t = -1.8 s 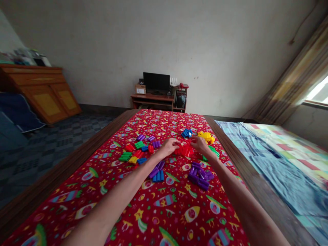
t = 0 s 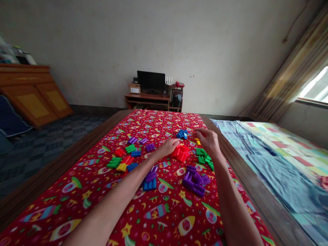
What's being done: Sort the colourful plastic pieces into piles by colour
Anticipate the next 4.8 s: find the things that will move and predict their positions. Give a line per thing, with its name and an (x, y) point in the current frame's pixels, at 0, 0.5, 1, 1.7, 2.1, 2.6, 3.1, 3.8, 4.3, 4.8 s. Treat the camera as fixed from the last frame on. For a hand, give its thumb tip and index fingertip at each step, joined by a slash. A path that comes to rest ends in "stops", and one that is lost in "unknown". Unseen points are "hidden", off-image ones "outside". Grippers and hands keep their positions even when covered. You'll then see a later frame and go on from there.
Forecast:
red plastic piece: (120, 152) (122, 152) (124, 151) (175, 147) (181, 149) (179, 150) hidden hidden hidden hidden
red plastic piece: (127, 160) (127, 160) (127, 160) hidden hidden (136, 154) (161, 149) (164, 150) (184, 151) (184, 151)
yellow plastic piece: (122, 167) (122, 167) (122, 167) (122, 167) (122, 167) (126, 165) (139, 168) (159, 171) (159, 171) (163, 161)
left hand: (178, 142)/(181, 143) (127, 148)/(128, 145) (126, 156)/(129, 152) (158, 150)/(159, 145) (131, 158)/(132, 155) (137, 158)/(140, 152) (162, 149)/(160, 145) (165, 151)/(163, 147) (158, 158)/(162, 153) (164, 166)/(168, 158)
right hand: (197, 133)/(192, 132) (193, 133)/(189, 131) (191, 136)/(186, 134) (173, 148)/(173, 150) (184, 147)/(184, 146) (181, 141)/(179, 142) (162, 155)/(160, 149) (162, 157)/(160, 149) (190, 152)/(193, 155) (190, 151)/(190, 152)

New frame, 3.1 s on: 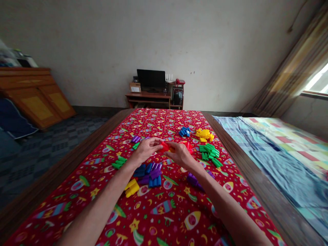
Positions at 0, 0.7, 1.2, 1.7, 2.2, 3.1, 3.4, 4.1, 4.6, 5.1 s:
red plastic piece: (165, 146) (168, 147) (188, 148) (188, 148) hidden hidden hidden hidden hidden hidden
yellow plastic piece: (143, 165) (163, 168) (163, 168) (168, 158) (171, 151) (207, 134) stops
yellow plastic piece: (132, 188) (132, 188) (132, 188) (132, 188) (132, 188) (132, 188) (132, 188) (132, 188) (132, 188) (150, 158)
left hand: (166, 147)/(164, 143) (168, 148)/(167, 144) (162, 156)/(165, 150) (168, 163)/(171, 155) (173, 150)/(167, 149) (167, 148)/(167, 148) (165, 147)/(166, 147) (135, 149)/(137, 147) (139, 178)/(139, 173) (146, 157)/(145, 154)
right hand: (166, 152)/(164, 146) (166, 154)/(164, 147) (194, 149)/(196, 152) (193, 147)/(194, 149) (173, 157)/(167, 157) (207, 128)/(205, 127) (209, 125)/(206, 125) (142, 187)/(136, 178) (149, 176)/(146, 171) (151, 166)/(142, 159)

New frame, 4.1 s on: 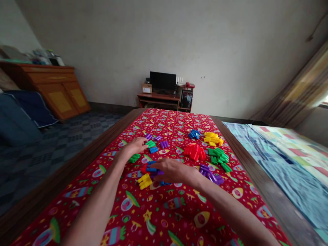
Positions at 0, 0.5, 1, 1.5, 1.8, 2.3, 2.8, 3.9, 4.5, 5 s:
yellow plastic piece: (145, 181) (145, 181) (165, 154) (218, 131) (212, 135) (212, 135) (212, 135) hidden hidden hidden
green plastic piece: (134, 158) (134, 158) (134, 158) (134, 158) hidden hidden hidden (158, 162) (162, 161) (158, 162)
green plastic piece: (151, 144) (151, 144) (151, 144) (151, 144) (151, 144) (151, 144) (151, 144) (158, 155) hidden hidden
purple plastic piece: (164, 144) (164, 144) (164, 144) (164, 144) (164, 144) (164, 144) (164, 144) (191, 138) (197, 151) (206, 168)
blue plastic piece: (153, 150) (153, 150) (153, 150) (153, 150) (153, 150) (153, 150) (160, 151) (167, 159) stops
blue plastic piece: (151, 167) (151, 167) (151, 167) (151, 167) (151, 167) (151, 167) (159, 160) (154, 172) stops
left hand: (148, 145)/(149, 144) (151, 172)/(151, 168) (162, 153)/(159, 150) (150, 142)/(149, 144) (150, 144)/(149, 146) (142, 147)/(142, 143) (154, 149)/(157, 143) (161, 159)/(163, 154) (163, 165)/(166, 158) (160, 161)/(165, 157)
right hand: (155, 181)/(149, 172) (160, 172)/(158, 167) (165, 162)/(158, 154) (217, 132)/(217, 129) (219, 132)/(218, 128) (219, 135)/(215, 137) (162, 176)/(157, 168) (194, 140)/(192, 143) (199, 149)/(206, 156) (201, 160)/(204, 167)

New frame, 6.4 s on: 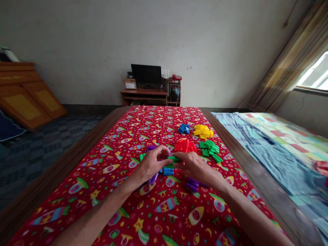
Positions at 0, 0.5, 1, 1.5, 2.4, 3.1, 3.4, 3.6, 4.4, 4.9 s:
green plastic piece: (174, 159) (222, 145) (214, 148) (214, 148) (214, 148) hidden hidden hidden hidden hidden
green plastic piece: (142, 157) (142, 157) (142, 157) (148, 155) (162, 159) (218, 150) (218, 152) (218, 152) (218, 152) hidden
purple plastic piece: (200, 167) (208, 172) (208, 172) (208, 172) hidden hidden hidden hidden hidden hidden
purple plastic piece: hidden hidden hidden hidden hidden hidden hidden (169, 155) (169, 155) (167, 146)
left hand: (172, 159)/(169, 155) (169, 159)/(171, 161) (168, 158)/(170, 161) (152, 153)/(153, 146) (163, 159)/(164, 147) (160, 149)/(161, 148) (154, 148)/(157, 146) (150, 152)/(151, 145) (154, 158)/(156, 149) (154, 155)/(156, 152)
right hand: (177, 164)/(175, 161) (221, 143)/(224, 147) (217, 151)/(222, 156) (206, 139)/(207, 145) (167, 167)/(162, 154) (219, 148)/(221, 151) (219, 143)/(222, 148) (206, 141)/(207, 146) (166, 169)/(166, 166) (168, 150)/(168, 151)

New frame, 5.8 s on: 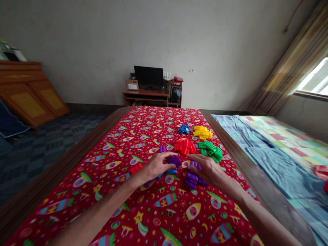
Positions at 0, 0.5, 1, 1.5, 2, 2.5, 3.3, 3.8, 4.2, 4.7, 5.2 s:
purple plastic piece: (162, 149) (167, 152) (173, 155) (190, 166) hidden hidden hidden hidden hidden hidden hidden
purple plastic piece: (174, 161) (193, 167) (196, 170) hidden hidden hidden hidden hidden hidden hidden hidden
purple plastic piece: (149, 182) (149, 182) (149, 182) (152, 179) (155, 176) (169, 175) (199, 174) hidden hidden hidden hidden
blue plastic piece: (172, 172) (172, 172) (172, 172) (172, 172) (172, 172) (172, 172) (172, 172) (173, 167) (185, 124) (182, 129) (182, 129)
blue plastic piece: (158, 161) (158, 161) (158, 161) (158, 161) (158, 161) (158, 161) (158, 161) (160, 162) (151, 154) (148, 152) (145, 151)
red plastic piece: (136, 169) (136, 169) (136, 169) (136, 169) (136, 169) (136, 169) (151, 170) hidden hidden hidden (145, 168)
left hand: (176, 167)/(178, 156) (166, 155)/(170, 150) (176, 159)/(179, 151) (183, 164)/(191, 157) (154, 179)/(158, 170) (162, 162)/(162, 159) (155, 165)/(153, 149) (162, 173)/(165, 166) (152, 158)/(154, 152) (151, 156)/(151, 151) (150, 152)/(150, 146)
right hand: (189, 168)/(184, 159) (189, 172)/(188, 165) (197, 174)/(193, 169) (198, 161)/(194, 160) (165, 165)/(166, 169) (165, 168)/(164, 170) (182, 163)/(180, 167) (174, 171)/(168, 166) (186, 126)/(183, 122) (178, 125)/(178, 126) (151, 153)/(147, 155)

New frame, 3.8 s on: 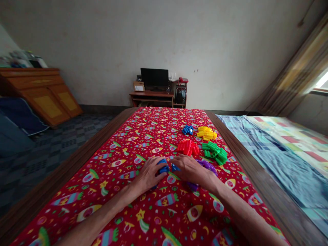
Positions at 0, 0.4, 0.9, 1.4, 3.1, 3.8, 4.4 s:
blue plastic piece: (175, 167) (189, 124) (185, 129) (185, 129) hidden hidden hidden
blue plastic piece: (162, 162) (154, 155) (152, 153) (149, 152) (185, 128) stops
red plastic piece: hidden hidden hidden (148, 167) (148, 167) (148, 160) (148, 160)
left hand: (165, 173)/(168, 166) (156, 157)/(157, 152) (154, 155)/(154, 151) (153, 152)/(153, 146) (153, 154)/(156, 152) (149, 165)/(151, 156) (150, 164)/(152, 156)
right hand: (176, 171)/(170, 166) (189, 127)/(187, 123) (182, 126)/(182, 126) (154, 152)/(151, 154) (187, 133)/(188, 133) (178, 133)/(181, 135) (186, 138)/(188, 136)

